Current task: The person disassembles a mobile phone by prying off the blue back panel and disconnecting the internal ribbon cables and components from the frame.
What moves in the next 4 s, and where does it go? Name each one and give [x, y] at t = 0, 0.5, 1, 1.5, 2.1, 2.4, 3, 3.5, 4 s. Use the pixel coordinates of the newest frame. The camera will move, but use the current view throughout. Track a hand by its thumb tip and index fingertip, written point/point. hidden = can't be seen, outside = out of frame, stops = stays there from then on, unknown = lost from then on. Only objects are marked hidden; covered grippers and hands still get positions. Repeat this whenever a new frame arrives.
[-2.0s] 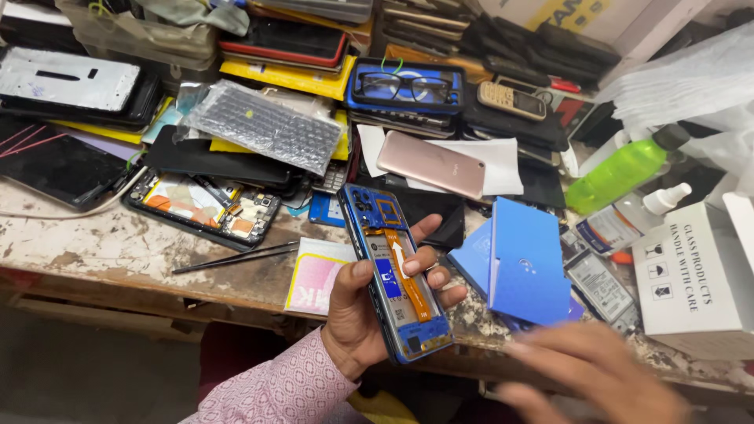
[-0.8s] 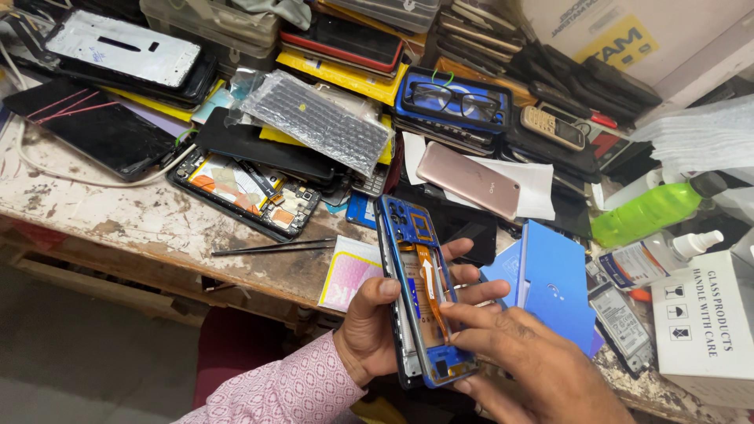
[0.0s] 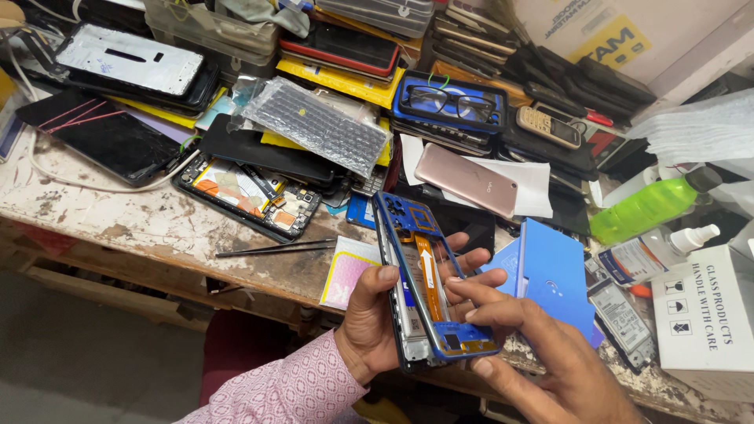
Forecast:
opened smartphone body with orange ribbon cable: [412, 286] [417, 293] [417, 313] [423, 331] [426, 334] [427, 332] [431, 341] [410, 303] [399, 301]
blue phone back frame: [437, 277] [427, 288] [425, 311] [431, 327] [432, 330] [432, 329] [436, 338] [415, 300] [409, 295]
left hand: [395, 269]/[466, 237] [394, 278]/[461, 245] [398, 307]/[460, 264] [401, 329]/[463, 303] [407, 331]/[465, 301] [416, 331]/[465, 302] [421, 349]/[478, 319] [411, 304]/[442, 244] [400, 301]/[433, 236]
right hand: [477, 365]/[475, 323] [459, 382]/[456, 338] [471, 309]/[467, 286] [434, 297]/[429, 277] [432, 301]/[428, 281] [432, 306]/[429, 285] [438, 318]/[451, 301] [433, 386]/[442, 351] [430, 377]/[441, 352]

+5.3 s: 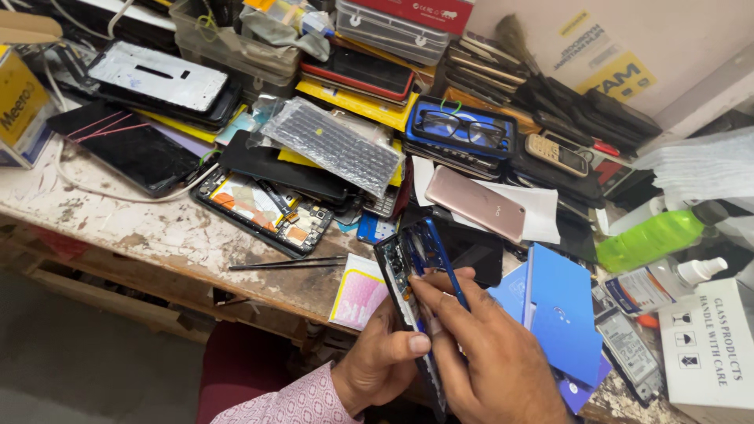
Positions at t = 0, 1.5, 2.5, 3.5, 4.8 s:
opened smartphone body with orange ribbon cable: [409, 323] [395, 321] [328, 321] [383, 383] [394, 395]
blue phone back frame: [445, 294] [454, 288] [410, 267] [402, 273] [402, 273]
left hand: [423, 341]/[452, 277] [405, 336]/[438, 255] [295, 321]/[375, 253] [363, 362]/[422, 388] [383, 373]/[424, 406]
right hand: [437, 328]/[420, 283] [450, 312]/[430, 278] [417, 313]/[397, 271] [398, 350]/[392, 322] [416, 357]/[416, 348]

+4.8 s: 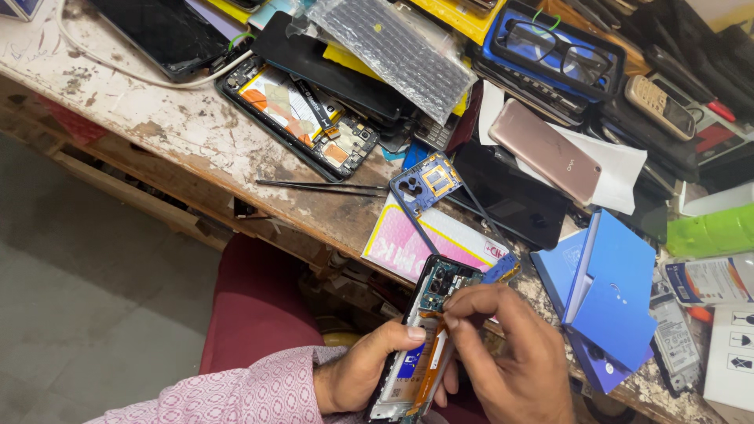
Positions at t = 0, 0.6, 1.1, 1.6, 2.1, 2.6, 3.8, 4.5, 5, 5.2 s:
opened smartphone body with orange ribbon cable: [422, 351] [422, 353] [424, 357] [424, 356] [436, 363] [436, 358] [442, 360] [428, 313] [411, 285] [402, 277]
blue phone back frame: [454, 221] [454, 221] [454, 221] [454, 221] [454, 221] [454, 221] [454, 221] [454, 221] [454, 221] [471, 232]
left hand: [415, 328]/[451, 368] [416, 329]/[451, 372] [420, 332]/[458, 361] [419, 334]/[460, 341] [423, 334]/[456, 346] [431, 328]/[457, 340] [435, 331]/[459, 339] [403, 283]/[457, 288] [336, 224]/[452, 235] [322, 212]/[444, 224]
right hand: [458, 321]/[460, 313] [455, 326]/[471, 314] [450, 325]/[477, 310] [435, 327]/[459, 316] [450, 331]/[463, 314] [446, 333]/[466, 312] [458, 330]/[507, 269] [449, 365]/[491, 315] [443, 337]/[473, 286] [492, 303]/[525, 278]

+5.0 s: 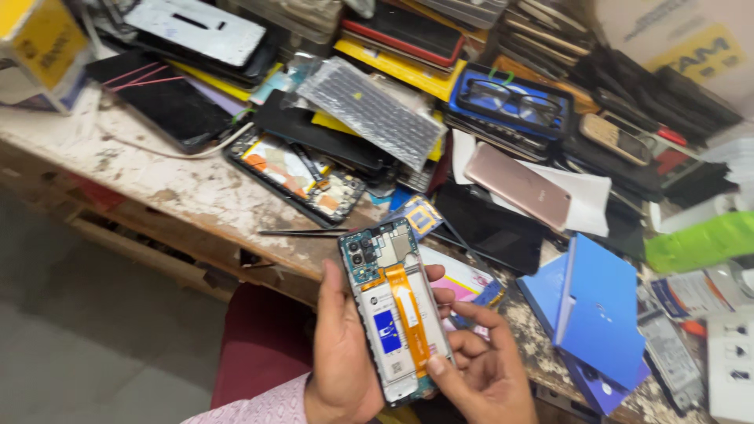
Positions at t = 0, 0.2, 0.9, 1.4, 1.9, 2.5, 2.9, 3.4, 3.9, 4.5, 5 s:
opened smartphone body with orange ribbon cable: [397, 312] [383, 303] [344, 283] [376, 276] [394, 273] [394, 280] [399, 283] [405, 286] [408, 296] [410, 300] [400, 264]
blue phone back frame: [445, 251] [448, 258] [439, 259] [436, 249] [406, 265] [398, 269] [407, 274] [413, 279] [417, 288] [417, 293] [406, 260]
left hand: [320, 261]/[423, 260] [308, 253]/[415, 251] [270, 244]/[359, 221] [310, 238]/[390, 219] [328, 241]/[414, 216] [332, 240]/[416, 230] [340, 244]/[411, 222] [352, 246]/[420, 230] [354, 248]/[420, 231] [356, 254]/[420, 240] [326, 222]/[424, 209]
right hand: [437, 361]/[459, 308] [475, 321]/[499, 293] [449, 319]/[467, 276] [452, 324]/[471, 278] [411, 339]/[425, 289] [403, 318]/[395, 278] [388, 307]/[372, 263] [395, 305]/[383, 262] [397, 310]/[389, 273] [394, 313]/[388, 275] [416, 353]/[461, 291]

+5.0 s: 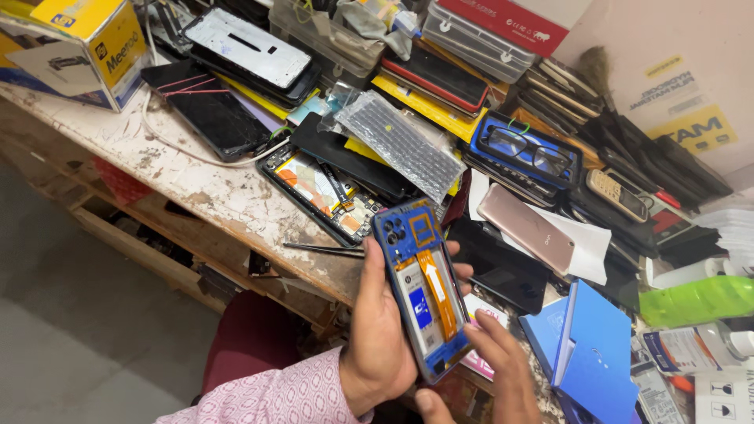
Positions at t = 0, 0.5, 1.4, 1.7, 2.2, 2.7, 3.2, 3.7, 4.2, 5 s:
opened smartphone body with orange ribbon cable: [424, 292] [434, 288] [457, 319] [455, 319] [451, 321] [465, 322] [488, 314] [489, 306] [506, 303] [508, 297]
blue phone back frame: [425, 290] [436, 286] [459, 317] [457, 317] [453, 319] [468, 320] [504, 318] [520, 313] [538, 323] hidden
left hand: [361, 244]/[450, 244] [385, 240]/[457, 241] [443, 341]/[476, 279] [435, 342]/[470, 280] [430, 332]/[456, 291] [461, 343]/[473, 283] [491, 370]/[484, 248] [492, 368]/[473, 244] [506, 369]/[474, 250] [500, 363]/[469, 250]
right hand: [425, 382]/[474, 325] [435, 371]/[481, 317] [472, 388]/[516, 320] [464, 361]/[489, 285] [471, 338]/[477, 272] [479, 337]/[479, 279] [505, 334]/[503, 293] [518, 330]/[522, 291] [541, 335]/[545, 293] [537, 333]/[539, 281]

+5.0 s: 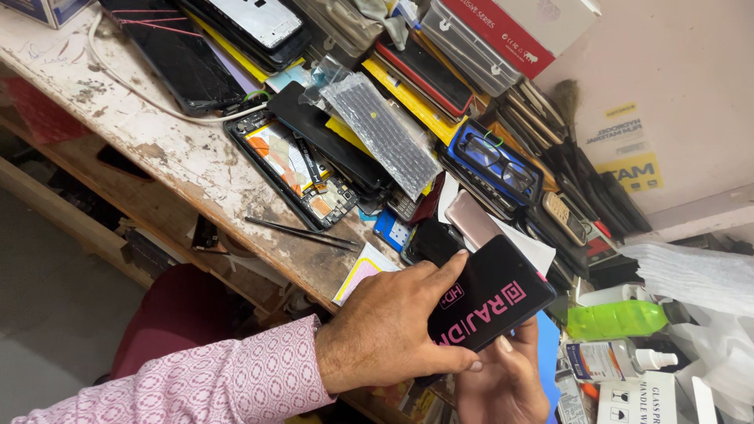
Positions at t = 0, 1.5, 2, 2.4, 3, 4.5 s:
opened smartphone body with orange ribbon cable: [481, 304] [483, 303] [483, 302] [483, 302] [482, 302] [439, 282]
right hand: [502, 342]/[508, 292] [501, 341]/[507, 282] [502, 340]/[507, 282] [501, 340]/[507, 282] [498, 335]/[507, 283] [436, 400]/[463, 344]

